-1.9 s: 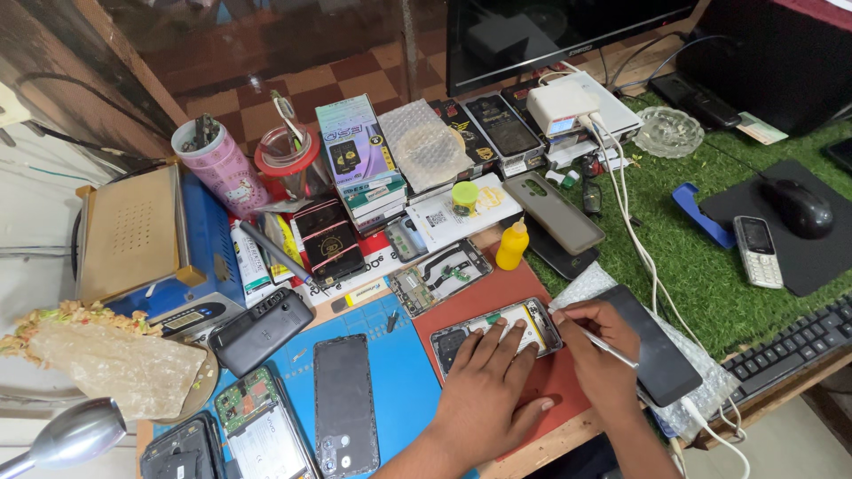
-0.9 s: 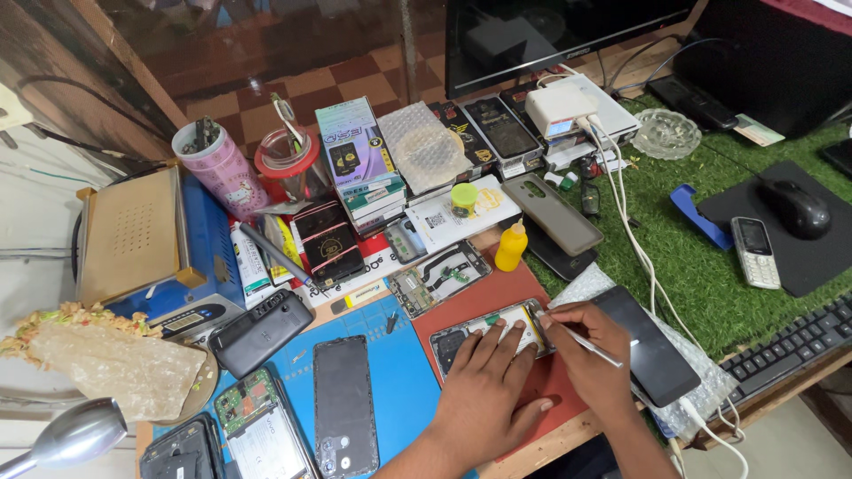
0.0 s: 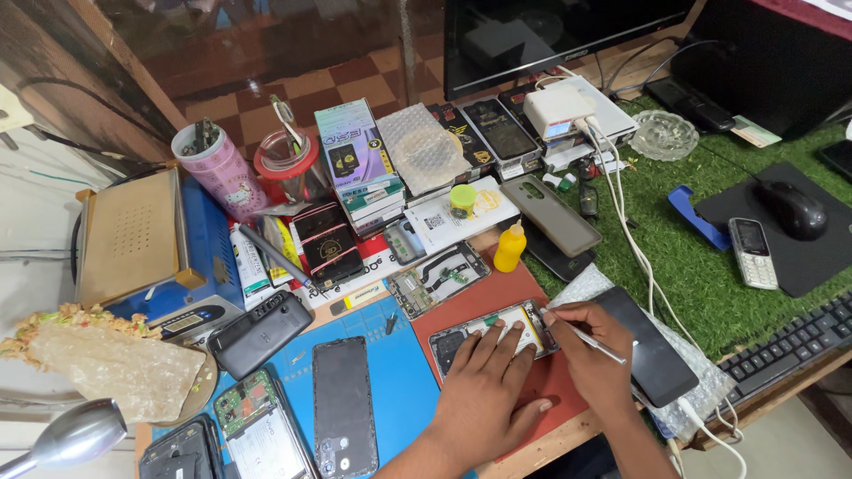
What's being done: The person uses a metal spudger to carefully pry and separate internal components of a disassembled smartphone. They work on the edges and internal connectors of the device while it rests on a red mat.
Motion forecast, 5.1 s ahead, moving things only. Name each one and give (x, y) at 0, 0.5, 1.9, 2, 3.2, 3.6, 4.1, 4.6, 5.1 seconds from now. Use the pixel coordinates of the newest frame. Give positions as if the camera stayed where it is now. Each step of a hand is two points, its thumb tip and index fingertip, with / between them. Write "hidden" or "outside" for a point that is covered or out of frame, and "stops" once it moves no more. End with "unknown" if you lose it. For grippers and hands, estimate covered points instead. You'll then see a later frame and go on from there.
silver metal spudger: (584, 337) (586, 336) (591, 336) (591, 337) (617, 342) (601, 330) (520, 334) (497, 327) (497, 326)
left hand: (548, 405)/(525, 347) (549, 405)/(527, 347) (549, 405)/(527, 347) (549, 405)/(527, 347) (547, 416)/(540, 415) (578, 463)/(545, 433) (561, 465)/(550, 455) (558, 463)/(557, 453) (566, 458)/(563, 448)
right hand: (553, 319)/(554, 315) (553, 320)/(554, 315) (556, 317)/(558, 313) (556, 318)/(559, 313) (628, 311)/(593, 326) (570, 328)/(571, 315) (501, 354)/(495, 344) (475, 353)/(477, 344) (474, 350)/(476, 343)

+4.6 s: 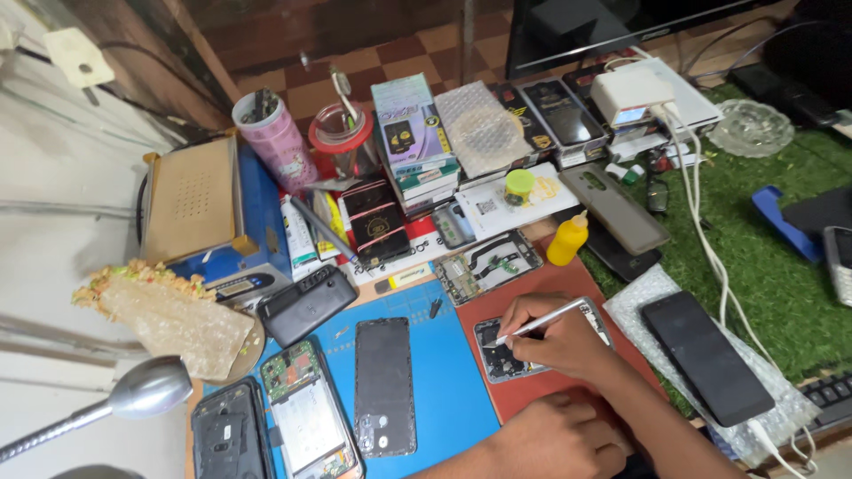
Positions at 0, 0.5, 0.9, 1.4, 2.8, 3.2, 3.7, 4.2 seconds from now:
silver metal spudger: (539, 322) (539, 320) (540, 318) (542, 321) (542, 319) (543, 315) (549, 307) (544, 317)
left hand: (593, 468)/(593, 457) (603, 464)/(600, 453) (615, 461)/(603, 450) (613, 459)/(606, 450) (609, 457)/(613, 450) stops
right hand: (513, 346)/(516, 337) (512, 342)/(515, 335) (511, 341)/(510, 335) (513, 343)/(515, 336) (511, 339)/(511, 333) (510, 333)/(511, 330) (515, 316)/(513, 309) (514, 338)/(516, 333)

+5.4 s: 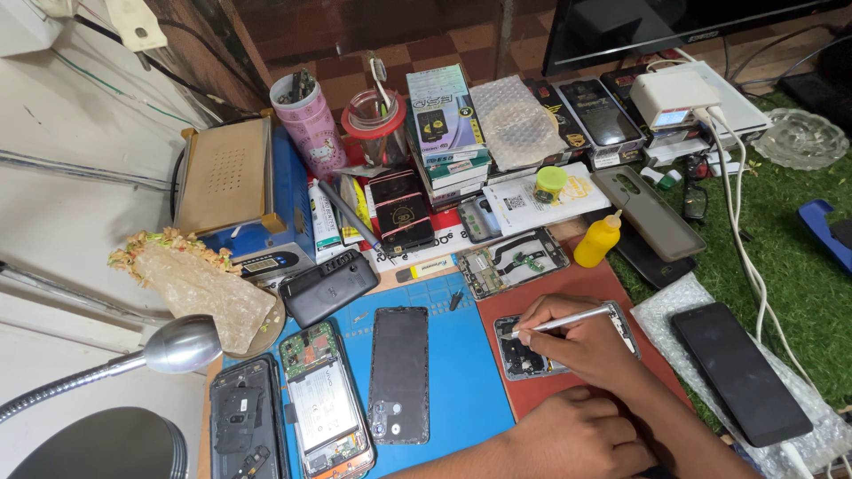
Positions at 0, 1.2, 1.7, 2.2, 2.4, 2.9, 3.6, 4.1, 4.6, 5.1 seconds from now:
left hand: (618, 468)/(634, 462) (618, 466)/(636, 458) (617, 466)/(636, 457) (626, 469)/(627, 460) (617, 467)/(633, 460) (621, 468)/(631, 459) (628, 472)/(628, 461) (630, 474)/(618, 459) stops

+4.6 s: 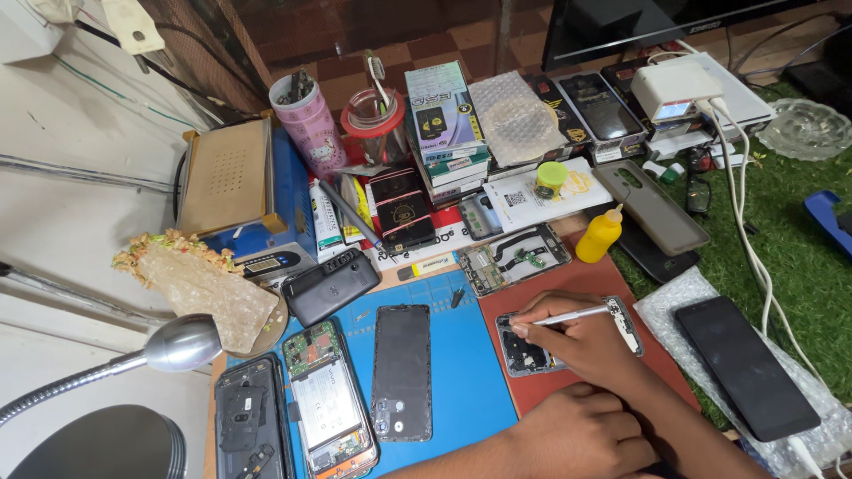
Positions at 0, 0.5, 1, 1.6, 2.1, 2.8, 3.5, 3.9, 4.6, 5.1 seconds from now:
silver metal spudger: (559, 318) (558, 317) (561, 314) (561, 313) (566, 312) (560, 318) (576, 295) (580, 292) (591, 283) (602, 280)
left hand: (636, 469)/(628, 457) (640, 470)/(627, 453) (642, 470)/(628, 454) (646, 471)/(624, 452) (648, 471)/(621, 453) (648, 470)/(621, 451) (649, 469)/(620, 451) (646, 467)/(626, 452) (525, 324)/(515, 310) (531, 356)/(515, 361)
right hand: (524, 331)/(519, 323) (522, 330)/(518, 324) (525, 325)/(521, 320) (523, 323)/(524, 319) (527, 322)/(526, 317) (522, 322)/(522, 313) (536, 299)/(532, 293) (551, 285)/(536, 295) (564, 287)/(561, 288) (575, 283)/(565, 282)

